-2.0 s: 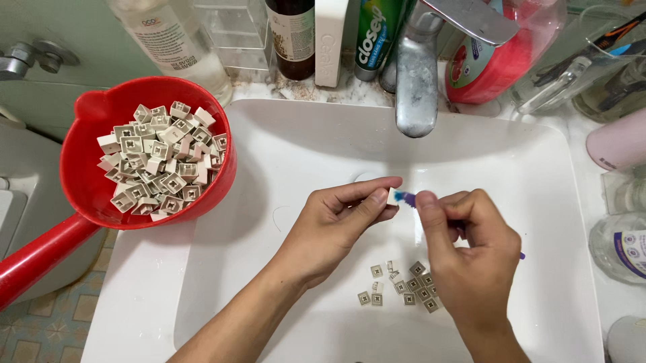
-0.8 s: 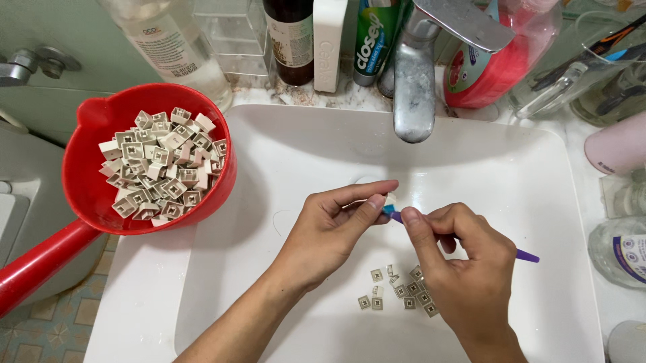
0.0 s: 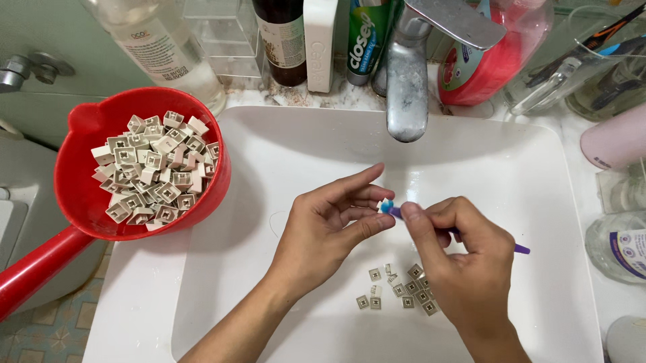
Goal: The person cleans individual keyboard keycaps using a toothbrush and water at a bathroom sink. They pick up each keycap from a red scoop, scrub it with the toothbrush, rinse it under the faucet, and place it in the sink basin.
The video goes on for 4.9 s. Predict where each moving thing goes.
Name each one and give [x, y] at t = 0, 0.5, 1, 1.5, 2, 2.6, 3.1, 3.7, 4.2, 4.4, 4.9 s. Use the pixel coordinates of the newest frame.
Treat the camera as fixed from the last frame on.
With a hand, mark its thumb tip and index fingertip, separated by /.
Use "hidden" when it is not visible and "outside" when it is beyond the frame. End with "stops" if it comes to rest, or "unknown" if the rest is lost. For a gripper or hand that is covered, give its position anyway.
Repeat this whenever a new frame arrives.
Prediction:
purple toothbrush: [454, 228] [450, 233] [436, 237] [432, 236] [437, 229] [458, 231] [461, 232] [472, 215] [468, 213] [459, 210] [435, 226]
cream keycap: [385, 206] [383, 210] [376, 207] [376, 207] [375, 206] [381, 212] [327, 171] hidden hidden hidden hidden
cream keycap: [374, 274] [374, 274] [374, 274] [374, 274] [374, 274] [374, 274] [374, 274] [374, 274] [400, 234] [396, 195] [394, 196]
left hand: [389, 224]/[382, 169] [384, 225]/[382, 169] [372, 220]/[377, 164] [378, 218]/[378, 164] [384, 223]/[376, 160] [390, 228]/[386, 176] [339, 175]/[321, 144] [341, 253]/[366, 248] [395, 237]/[404, 229] [386, 200]/[403, 185] [390, 210]/[401, 195]
right hand: [411, 211]/[423, 238] [401, 219]/[423, 250] [387, 217]/[404, 245] [390, 217]/[405, 244] [407, 211]/[418, 239] [414, 203]/[423, 232] [422, 198]/[432, 236] [457, 176]/[457, 204] [455, 176]/[453, 202] [451, 186]/[447, 199] [416, 205]/[423, 230]

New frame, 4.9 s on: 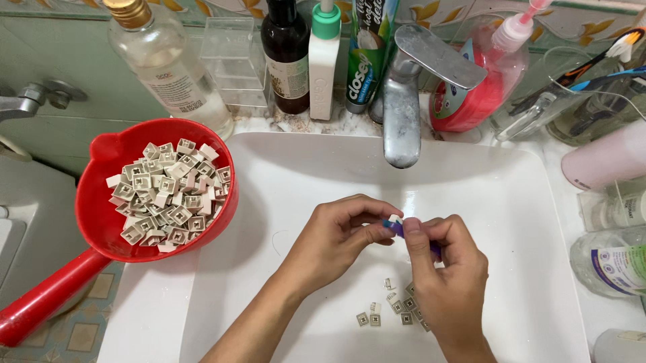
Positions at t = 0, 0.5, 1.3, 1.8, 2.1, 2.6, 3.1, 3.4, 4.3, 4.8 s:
purple toothbrush: [432, 245] [430, 244] [437, 242] [437, 242] [437, 242] [437, 242] [436, 241] [459, 230] [455, 239] [435, 248]
cream keycap: [394, 219] [394, 217] [398, 223] [391, 219] [395, 222] [392, 221] [172, 144] hidden hidden hidden
cream keycap: [393, 297] [393, 297] [393, 297] [393, 297] [393, 297] [393, 297] [393, 297] [393, 297] [386, 219] [380, 232]
left hand: [389, 230]/[399, 216] [394, 226]/[395, 219] [401, 233]/[400, 223] [392, 225]/[392, 213] [390, 225]/[403, 209] [384, 218]/[402, 206] [159, 139]/[160, 104] [304, 196]/[319, 177] [382, 234]/[385, 212] [385, 247]/[395, 228]
right hand: [413, 225]/[420, 249] [418, 220]/[422, 249] [424, 221]/[429, 250] [422, 221]/[430, 250] [424, 222]/[430, 250] [427, 217]/[428, 246] [422, 213]/[426, 240] [458, 201]/[451, 230] [441, 211]/[439, 239] [393, 226]/[407, 252]

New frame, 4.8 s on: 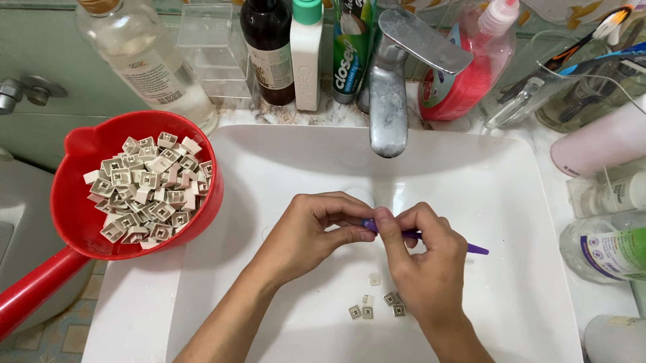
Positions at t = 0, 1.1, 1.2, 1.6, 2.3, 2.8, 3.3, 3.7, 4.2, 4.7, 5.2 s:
purple toothbrush: [424, 237] [426, 232] [432, 233] [420, 238] [418, 242] [418, 241] [429, 234] [424, 238] [423, 238] [431, 245] [443, 231]
left hand: [374, 237]/[383, 218] [375, 229]/[380, 214] [384, 240]/[385, 220] [381, 242]/[385, 222] [379, 238]/[381, 220] [377, 237]/[377, 221] [383, 243]/[373, 223] [379, 244]/[372, 218] [379, 241]/[371, 218] [371, 225]/[384, 215] [367, 221]/[382, 214]
right hand: [381, 216]/[396, 242] [401, 209]/[411, 240] [410, 205]/[419, 238] [395, 217]/[411, 249] [394, 221]/[411, 252] [394, 220]/[409, 251] [408, 209]/[420, 246] [400, 216]/[415, 248] [401, 215]/[415, 247] [404, 226]/[420, 249] [412, 209]/[421, 237]

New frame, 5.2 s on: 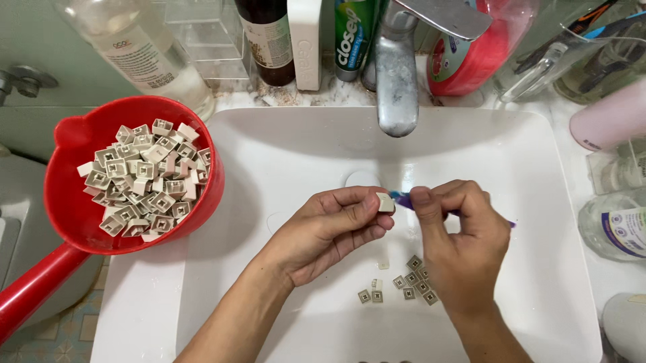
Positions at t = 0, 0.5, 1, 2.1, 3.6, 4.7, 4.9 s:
purple toothbrush: [453, 211] [455, 212] [437, 214] [434, 214] [480, 197] [444, 215] [437, 216]
cream keycap: [383, 263] [383, 263] [383, 263] [383, 263] hidden [379, 202] [377, 205]
left hand: [373, 203]/[388, 195] [374, 203]/[393, 192] [371, 204]/[390, 189] [387, 208]/[391, 196] [369, 256]/[377, 252] [389, 216]/[396, 192] [387, 214]/[396, 197]
right hand: [420, 189]/[431, 218] [436, 186]/[446, 219] [414, 188]/[430, 227] [411, 190]/[423, 223] [479, 161]/[462, 196] [408, 192]/[419, 220] [390, 199]/[401, 224]

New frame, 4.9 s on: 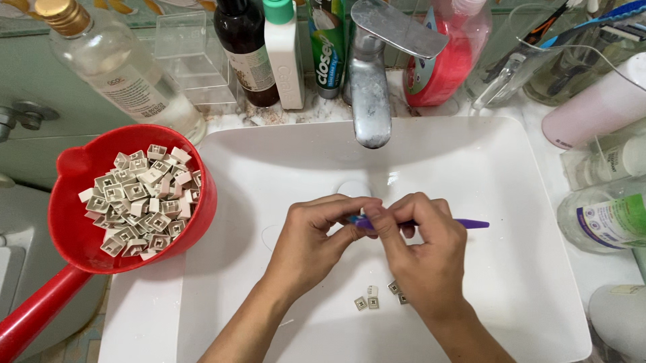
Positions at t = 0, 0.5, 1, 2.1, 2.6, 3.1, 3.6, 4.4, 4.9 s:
purple toothbrush: [419, 222] [422, 223] [426, 222] [430, 224] [421, 223] [425, 224] [442, 219] [423, 219] [437, 214]
cream keycap: [365, 214] [367, 224] [373, 223] [371, 221] [368, 219] [364, 219] [355, 207] [370, 213] [360, 199]
left hand: [373, 223]/[380, 206] [381, 236]/[390, 212] [383, 236]/[388, 219] [380, 234]/[391, 209] [378, 228]/[376, 215] [372, 228]/[365, 219] [356, 221]/[364, 201] [374, 226]/[363, 212] [357, 205]/[368, 194]
right hand: [374, 208]/[386, 231] [380, 208]/[395, 234] [390, 202]/[401, 230] [402, 202]/[414, 231] [398, 200]/[410, 230] [404, 199]/[411, 231] [437, 191]/[429, 218] [388, 205]/[400, 226] [422, 196]/[426, 216]

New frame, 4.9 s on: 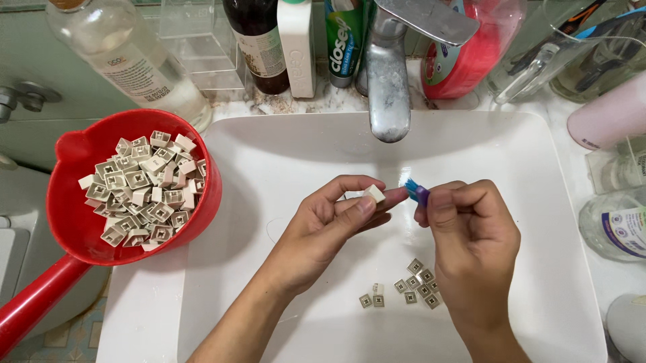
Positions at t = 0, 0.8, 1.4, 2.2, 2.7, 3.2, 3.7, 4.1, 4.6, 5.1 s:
purple toothbrush: [455, 213] [450, 212] [441, 222] [457, 213] [484, 192] [491, 191] [449, 216] [457, 216] [449, 216] [446, 216]
cream keycap: [373, 195] [369, 195] [371, 198] [241, 146] hidden hidden hidden hidden hidden hidden
cream keycap: [378, 288] [378, 288] [378, 288] [378, 288] [384, 261] [390, 234] [389, 209] stops
left hand: [371, 201]/[382, 190] [367, 206]/[365, 197] [361, 195]/[380, 210] [248, 147]/[226, 144] [379, 278]/[376, 252] [386, 246]/[399, 234] [380, 225]/[399, 178] [380, 221]/[390, 185] [390, 224]/[391, 192] [392, 226]/[389, 194]
right hand: [439, 194]/[443, 215] [432, 192]/[433, 217] [416, 213]/[426, 226] [431, 182]/[437, 214] [486, 162]/[471, 187] [487, 164]/[471, 183] [407, 204]/[422, 228] [411, 198]/[424, 221] [418, 197]/[429, 218] [408, 197]/[411, 215]

